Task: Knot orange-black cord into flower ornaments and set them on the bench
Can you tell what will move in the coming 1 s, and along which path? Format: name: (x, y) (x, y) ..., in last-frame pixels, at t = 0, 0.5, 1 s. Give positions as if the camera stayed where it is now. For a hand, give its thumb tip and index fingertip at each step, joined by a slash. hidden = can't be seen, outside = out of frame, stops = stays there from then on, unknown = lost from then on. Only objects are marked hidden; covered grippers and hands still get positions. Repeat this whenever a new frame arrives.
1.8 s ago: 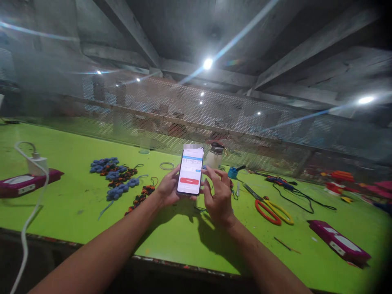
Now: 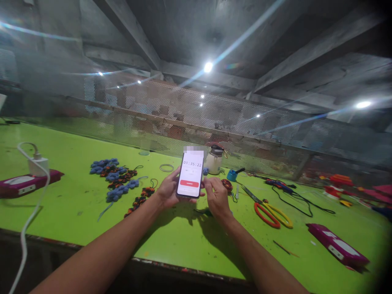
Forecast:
smartphone: (191, 172) (192, 174) (195, 180)
left hand: (184, 169)/(201, 173) (184, 170)/(202, 174) (187, 173)/(205, 181)
right hand: (207, 180)/(203, 188) (208, 177)/(201, 177) (216, 163)/(208, 164)

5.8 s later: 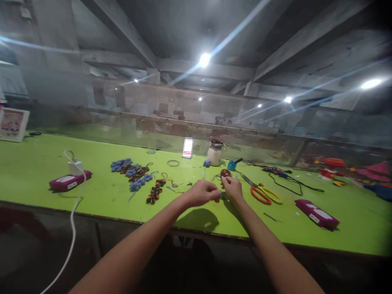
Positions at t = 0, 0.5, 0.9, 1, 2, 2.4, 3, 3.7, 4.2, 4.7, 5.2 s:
green-handled crochet hook: (215, 196) (215, 196) (215, 196) (215, 196) hidden hidden (215, 184) (234, 175) (229, 176) (237, 174) (223, 181)
blue yarn strand: (204, 174) (204, 174) (204, 174) (204, 174) (199, 179) (210, 180) (217, 176) (210, 169) (202, 181) (200, 175) (198, 182)
left hand: (220, 191)/(219, 199) (201, 178)/(200, 185) (198, 181)/(197, 186) (196, 182)/(198, 185) (201, 184)/(204, 184) (207, 197)/(204, 197) (204, 178)/(201, 181) (183, 165)/(184, 168) (223, 182)/(225, 179) (210, 168)/(209, 176) (220, 181)/(213, 189)
right hand: (222, 177)/(221, 182) (220, 177)/(218, 181) (231, 172)/(229, 177) (230, 176)/(231, 178) (216, 178)/(216, 179) (217, 188)/(217, 188) (210, 186)/(207, 189) (227, 177)/(227, 180) (220, 179)/(220, 180) (229, 174)/(229, 176) (214, 186)/(218, 189)

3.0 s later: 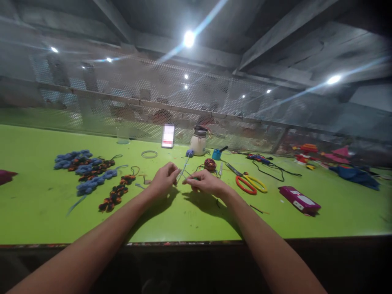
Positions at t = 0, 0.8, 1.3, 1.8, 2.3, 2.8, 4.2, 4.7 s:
green-handled crochet hook: (195, 178) (218, 166) (211, 167) (222, 164) (205, 174) (211, 166) (201, 169) (200, 171)
blue yarn strand: (182, 173) (170, 161) (155, 185) (150, 173) (136, 191) (163, 165) (179, 168) (187, 170)
left hand: (182, 171)/(178, 175) (155, 156)/(157, 160) (204, 175)/(208, 172) (188, 159)/(187, 169) (200, 175)/(192, 185) (191, 168)/(190, 175) (192, 166)/(191, 174) (189, 164)/(192, 168)
right hand: (188, 180)/(186, 185) (209, 169)/(210, 172) (201, 172)/(201, 172) (211, 165)/(212, 167) (193, 181)/(198, 184) (203, 170)/(206, 174) (191, 172)/(189, 164) (188, 175)/(189, 175)

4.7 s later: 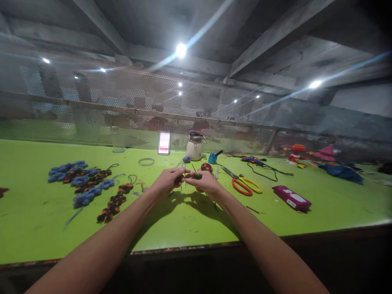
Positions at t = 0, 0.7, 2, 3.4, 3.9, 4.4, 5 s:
green-handled crochet hook: (197, 176) (208, 168) (206, 169) (198, 176) (197, 177) (201, 172) (208, 167)
blue yarn strand: (184, 175) (189, 169) (188, 168) (186, 178) (185, 178) (190, 177) (193, 172)
left hand: (186, 169)/(189, 173) (186, 175)/(184, 180) (186, 169)/(187, 174) (190, 172)/(194, 173) (186, 170)/(189, 173) (191, 175)/(193, 178) (188, 169)/(190, 175)
right hand: (185, 181)/(187, 180) (200, 168)/(204, 168) (196, 169)/(199, 171) (186, 179)/(185, 178) (185, 179)/(188, 185) (191, 178)/(193, 177) (200, 170)/(201, 170)

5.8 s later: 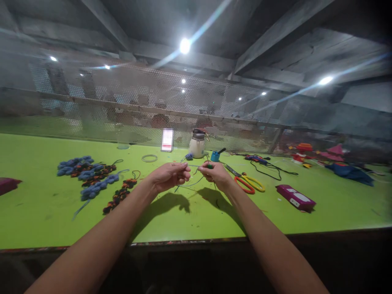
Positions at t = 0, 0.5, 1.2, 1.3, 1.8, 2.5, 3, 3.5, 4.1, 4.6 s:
green-handled crochet hook: (207, 167) (207, 167) (204, 169) (205, 168) (207, 167) (211, 165) (201, 172) (200, 173) (210, 166) (216, 162)
blue yarn strand: (193, 171) (193, 169) (191, 173) (192, 175) (192, 171) (192, 168) (187, 172) (189, 174) (189, 164) (184, 161)
left hand: (188, 165)/(190, 171) (190, 165)/(195, 168) (199, 178)/(199, 181) (192, 172)/(192, 176) (194, 171)/(193, 177) (188, 168)/(185, 174) (193, 170)/(194, 176) (195, 168)/(193, 176) (177, 150)/(177, 160) (174, 162)/(174, 157)
right hand: (198, 169)/(202, 170) (198, 169)/(198, 169) (193, 168)/(196, 171) (194, 168)/(198, 171) (198, 169)/(201, 173) (201, 167)/(201, 169) (191, 174)/(188, 165) (189, 177)/(186, 167) (199, 165)/(203, 168) (208, 162)/(209, 163)

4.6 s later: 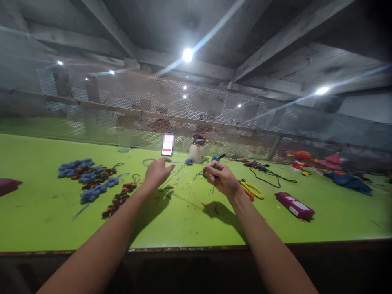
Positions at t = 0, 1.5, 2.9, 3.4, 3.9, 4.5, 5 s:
green-handled crochet hook: (216, 168) (206, 175) (200, 181) (207, 172) (214, 168) (214, 169) (209, 172)
blue yarn strand: (184, 166) (189, 174) (185, 176) (188, 174) (196, 176) (180, 182) (196, 174)
left hand: (175, 166)/(174, 162) (191, 175)/(184, 156) (192, 188)/(187, 164) (193, 184)/(192, 162) (191, 175)/(195, 173) (163, 152)/(163, 152) (189, 163)/(199, 177)
right hand: (208, 167)/(209, 169) (196, 178)/(197, 180) (196, 183)/(192, 183) (199, 171)/(197, 176) (204, 168)/(206, 171) (203, 167)/(206, 171) (198, 169)/(201, 173)

